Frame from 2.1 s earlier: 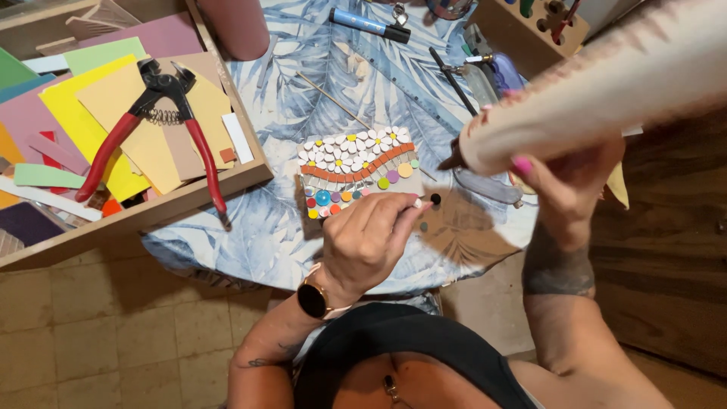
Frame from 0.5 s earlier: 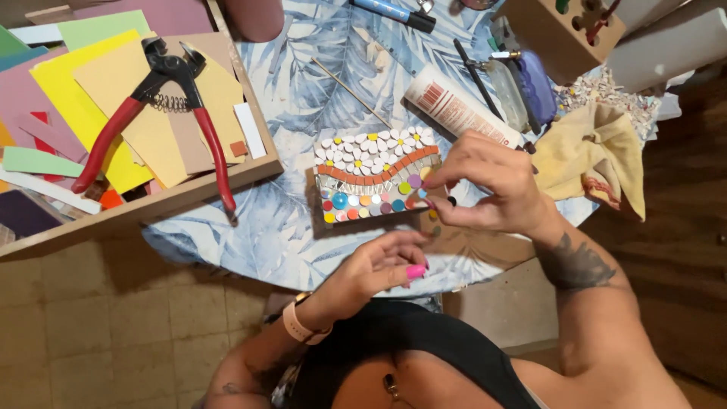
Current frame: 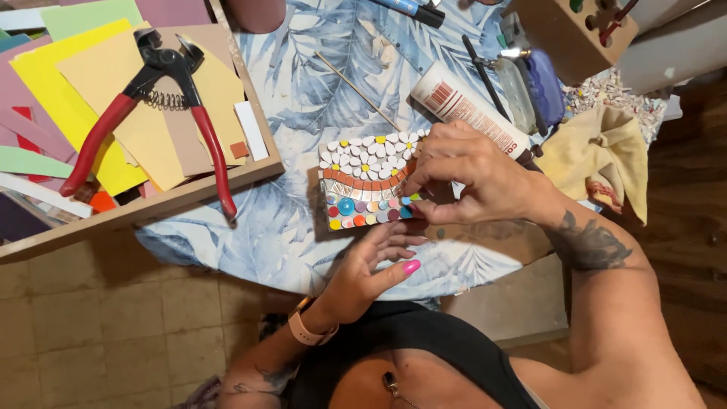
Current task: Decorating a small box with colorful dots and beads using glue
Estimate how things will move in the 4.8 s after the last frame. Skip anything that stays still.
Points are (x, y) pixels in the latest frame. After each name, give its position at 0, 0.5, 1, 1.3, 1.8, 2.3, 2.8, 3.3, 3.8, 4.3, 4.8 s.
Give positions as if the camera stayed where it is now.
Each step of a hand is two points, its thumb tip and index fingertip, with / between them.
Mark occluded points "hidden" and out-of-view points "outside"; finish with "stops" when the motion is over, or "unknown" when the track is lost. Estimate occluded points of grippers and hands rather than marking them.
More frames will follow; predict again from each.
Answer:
white glue bottle: (468, 111) (468, 111) (468, 111) (468, 111) (468, 111) (468, 111) (468, 111) (468, 111) (468, 111) (468, 111) (513, 70)
lime green round tile: (412, 193) (412, 193) (412, 193) (412, 193) (412, 193) (412, 193) (413, 194) (473, 187) (463, 274) (457, 281) (447, 271)
left hand: (417, 267)/(407, 220) (412, 261)/(411, 223) (407, 260)/(404, 219) (406, 261)/(406, 222) (402, 260)/(407, 224) (407, 258)/(415, 217) (410, 261)/(415, 222) (438, 281)/(420, 302) (469, 294)/(466, 277) (467, 295)/(466, 280) (461, 288)/(450, 271)
right hand: (410, 202)/(411, 193) (407, 203)/(406, 192) (424, 216)/(415, 207) (416, 212)/(406, 204) (415, 208)/(407, 203) (468, 177)/(461, 168) (418, 198)/(413, 189) (465, 208)/(475, 192) (489, 289)/(491, 295) (502, 177)/(519, 136) (508, 125)/(533, 96)

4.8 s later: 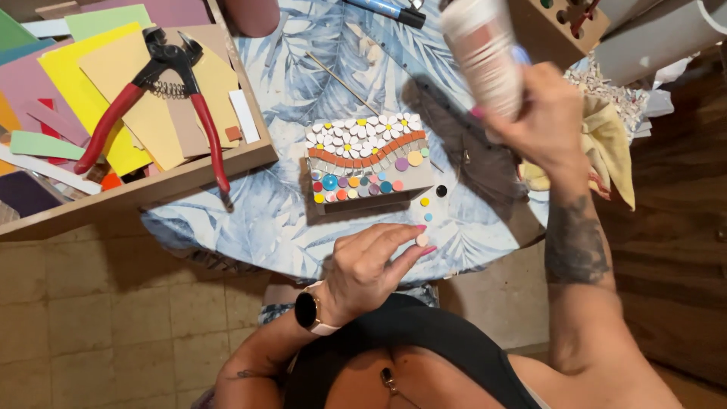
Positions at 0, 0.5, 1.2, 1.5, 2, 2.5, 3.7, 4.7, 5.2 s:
white glue bottle: (486, 59) (615, 118) (606, 175) (605, 178) (606, 164) (444, 69) (416, 78) stops
lime green round tile: (423, 240) (425, 219) (421, 217) (420, 216) (425, 220) (432, 230) (404, 171) (389, 164) (388, 164)
left hand: (430, 248)/(419, 231) (430, 223)/(420, 211) (424, 219)/(416, 208) (424, 219)/(415, 208) (433, 227)/(421, 212) (423, 233)/(449, 234) (416, 242)/(439, 229) (396, 228)/(405, 196) (392, 226)/(404, 198)
right hand: (479, 106)/(502, 79) (570, 188)/(581, 103) (529, 226)/(555, 150) (528, 231)/(556, 159) (550, 203)/(570, 130) (448, 111)/(472, 75) (404, 176)/(408, 162) (401, 166)/(394, 156) (395, 167)/(391, 157)

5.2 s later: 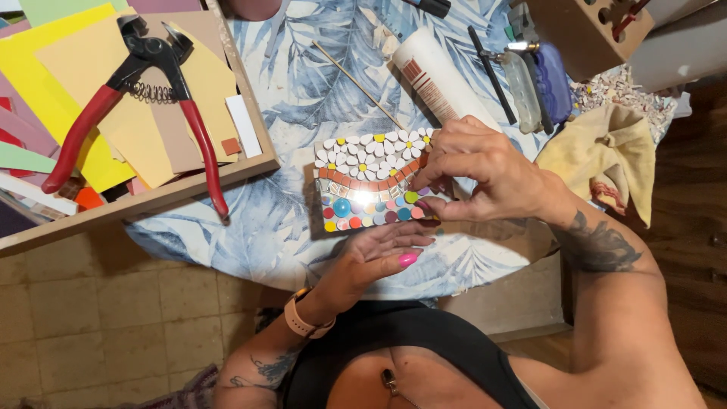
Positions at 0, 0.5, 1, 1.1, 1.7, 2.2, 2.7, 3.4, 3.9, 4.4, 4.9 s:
right hand: (418, 199)/(414, 189) (417, 199)/(412, 189) (419, 199)/(415, 189) (418, 200)/(414, 190) (427, 199)/(423, 196) (425, 200)/(419, 198) (425, 198)/(418, 197) (414, 225)/(427, 207) stops

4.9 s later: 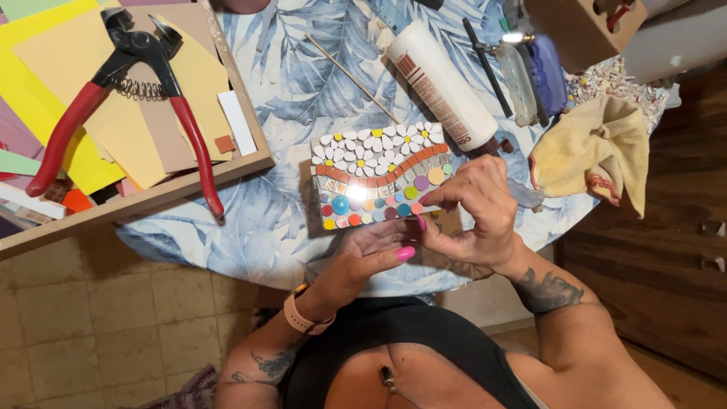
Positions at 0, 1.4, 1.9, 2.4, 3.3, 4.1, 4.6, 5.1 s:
white glue bottle: (443, 86) (443, 86) (443, 86) (443, 86) (689, 127) (653, 228) (653, 237) (654, 253)
black round tile: hidden (461, 199) (475, 257) (462, 271) (458, 248) (454, 248) stops
left hand: (412, 254)/(422, 224) (438, 256)/(415, 276) (470, 279)/(468, 251) (474, 289)/(475, 266) (466, 260)/(479, 245) (465, 264)/(468, 237) (461, 262)/(464, 238) (459, 260)/(461, 239)
right hand: (414, 214)/(425, 202) (471, 204)/(476, 190) (479, 261)/(483, 264) (509, 230)/(509, 204) (644, 182)/(658, 104) (577, 282)/(583, 204) (568, 279)/(593, 203) (562, 284)/(592, 212)

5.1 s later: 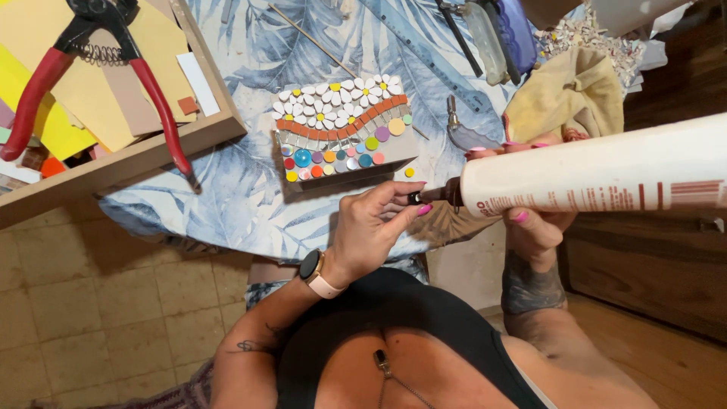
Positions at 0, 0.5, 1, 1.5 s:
white glue bottle: (596, 174) (604, 82) (451, 52) (455, 60)
left hand: (418, 205)/(418, 184) (429, 218)/(427, 195) (402, 193)/(425, 186) (408, 186)/(438, 180)
right hand: (516, 218)/(542, 145) (514, 133)/(574, 84) (456, 103)/(487, 64) (410, 191)/(416, 179)

